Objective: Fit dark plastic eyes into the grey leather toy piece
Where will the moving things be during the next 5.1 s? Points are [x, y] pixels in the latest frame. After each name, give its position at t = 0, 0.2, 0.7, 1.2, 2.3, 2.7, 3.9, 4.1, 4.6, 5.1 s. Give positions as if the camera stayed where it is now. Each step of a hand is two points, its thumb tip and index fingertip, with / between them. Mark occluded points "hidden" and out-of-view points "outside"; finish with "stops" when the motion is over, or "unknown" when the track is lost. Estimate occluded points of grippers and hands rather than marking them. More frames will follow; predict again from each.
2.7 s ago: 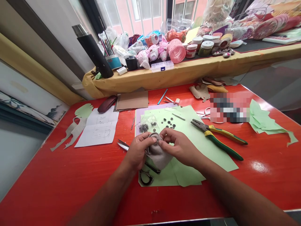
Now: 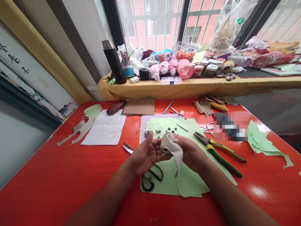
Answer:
grey leather toy piece: [171, 149] [171, 150] [172, 146] [171, 146] [194, 128] [195, 128] [170, 141] [169, 143] [164, 145] [169, 144]
left hand: [152, 130]/[170, 141] [154, 131]/[170, 141] [165, 143]/[166, 137] [164, 142]/[167, 138] [135, 126]/[135, 124] [136, 127]/[136, 125] [168, 142]/[167, 136] [168, 141]/[170, 137] [161, 138]/[163, 135] [163, 142]/[162, 130]
right hand: [173, 138]/[169, 143] [172, 138]/[170, 142] [174, 138]/[175, 139] [175, 139]/[175, 140] [203, 121]/[202, 122] [202, 121]/[201, 124] [177, 138]/[177, 138] [174, 140]/[175, 140] [170, 145]/[170, 144] [173, 139]/[173, 141]

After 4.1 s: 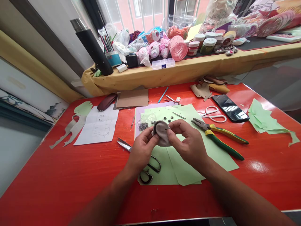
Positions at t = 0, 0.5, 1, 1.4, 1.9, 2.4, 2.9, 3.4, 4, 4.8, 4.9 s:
grey leather toy piece: [162, 134] [158, 136] [163, 135] [159, 148] [159, 151] [159, 153] [157, 160] [161, 158] [161, 150] [161, 153] [162, 152]
left hand: [162, 132]/[164, 128] [155, 130]/[157, 126] [156, 133]/[155, 121] [158, 136]/[158, 137] [157, 141]/[156, 143] [158, 141]/[156, 143] [158, 145]/[155, 147] [160, 143]/[158, 144] [159, 135]/[158, 138] [157, 141]/[155, 143] [157, 140]/[155, 142]
right hand: [168, 130]/[169, 130] [164, 136]/[164, 136] [167, 130]/[167, 132] [161, 138]/[162, 141] [161, 141]/[161, 143] [161, 141]/[162, 144] [159, 145]/[160, 150] [161, 142]/[163, 146] [160, 137]/[162, 140] [159, 142]/[160, 144] [159, 141]/[161, 143]

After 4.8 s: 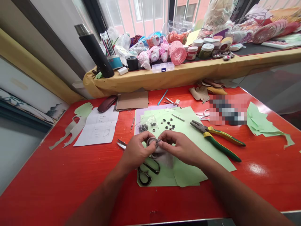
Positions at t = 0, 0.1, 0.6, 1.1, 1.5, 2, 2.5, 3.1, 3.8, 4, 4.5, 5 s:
grey leather toy piece: [161, 154] [161, 154] [161, 156] [161, 159] [162, 156] [168, 152] [164, 150] [163, 148] [163, 146] [156, 141] [158, 143] [160, 144]
dark plastic eye: hidden hidden hidden hidden hidden hidden hidden [171, 116] [167, 123] [155, 133] [159, 137] [158, 137]
left hand: [156, 142]/[155, 144] [156, 141]/[155, 143] [157, 145]/[156, 147] [156, 149]/[156, 151] [157, 145]/[156, 147] [157, 143]/[156, 147] [155, 143]/[153, 146] [154, 141]/[153, 145] [155, 138]/[156, 134] [153, 133]/[156, 132] [160, 137]/[164, 134] [160, 137]/[162, 133]
right hand: [159, 143]/[160, 146] [159, 142]/[160, 145] [160, 147]/[161, 149] [160, 149]/[161, 151] [160, 146]/[160, 148] [176, 118]/[177, 122] [173, 120]/[173, 121] [171, 115]/[172, 118] [166, 124]/[167, 128] [160, 135]/[158, 136] [164, 139]/[160, 138] [163, 140]/[159, 141]

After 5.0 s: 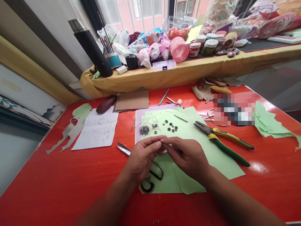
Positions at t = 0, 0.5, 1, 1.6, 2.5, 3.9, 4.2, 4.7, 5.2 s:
dark plastic eye: [161, 142] [164, 142] [163, 143] [163, 143] [162, 141] [150, 132] [146, 132] [143, 130] [148, 131]
light blue pen: [164, 97] [164, 97] [164, 97] [164, 97] [164, 97] [163, 93] [158, 104] stops
left hand: [163, 142]/[166, 136] [164, 143]/[164, 134] [163, 143]/[163, 135] [163, 142]/[163, 134] [161, 140]/[160, 134] [147, 131]/[149, 129] [144, 131]/[145, 127] [143, 129]/[143, 125] [147, 131]/[147, 127]
right hand: [167, 144]/[163, 146] [167, 145]/[162, 141] [166, 146]/[162, 143] [166, 146]/[162, 142] [165, 144]/[160, 141] [145, 106]/[140, 109] [151, 122]/[144, 121] [156, 134]/[148, 134] [161, 136]/[156, 138]

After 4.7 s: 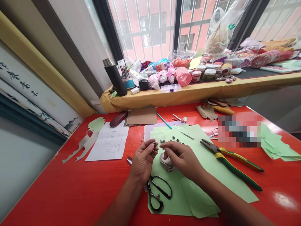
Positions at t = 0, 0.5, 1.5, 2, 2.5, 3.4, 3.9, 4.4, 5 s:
dark plastic eye: [155, 145] [159, 146] [161, 148] [162, 148] [162, 148] [164, 149] [165, 151] stops
left hand: [155, 144]/[154, 140] [159, 146]/[158, 142] [161, 148]/[160, 144] [162, 148]/[161, 144] [162, 148]/[161, 144] [164, 149]/[163, 145] [167, 151]/[165, 147] stops
right hand: [166, 149]/[159, 149] [171, 151]/[165, 153] [172, 152]/[167, 154] [171, 152]/[168, 155] [171, 152]/[168, 156] [171, 153]/[169, 157] stops

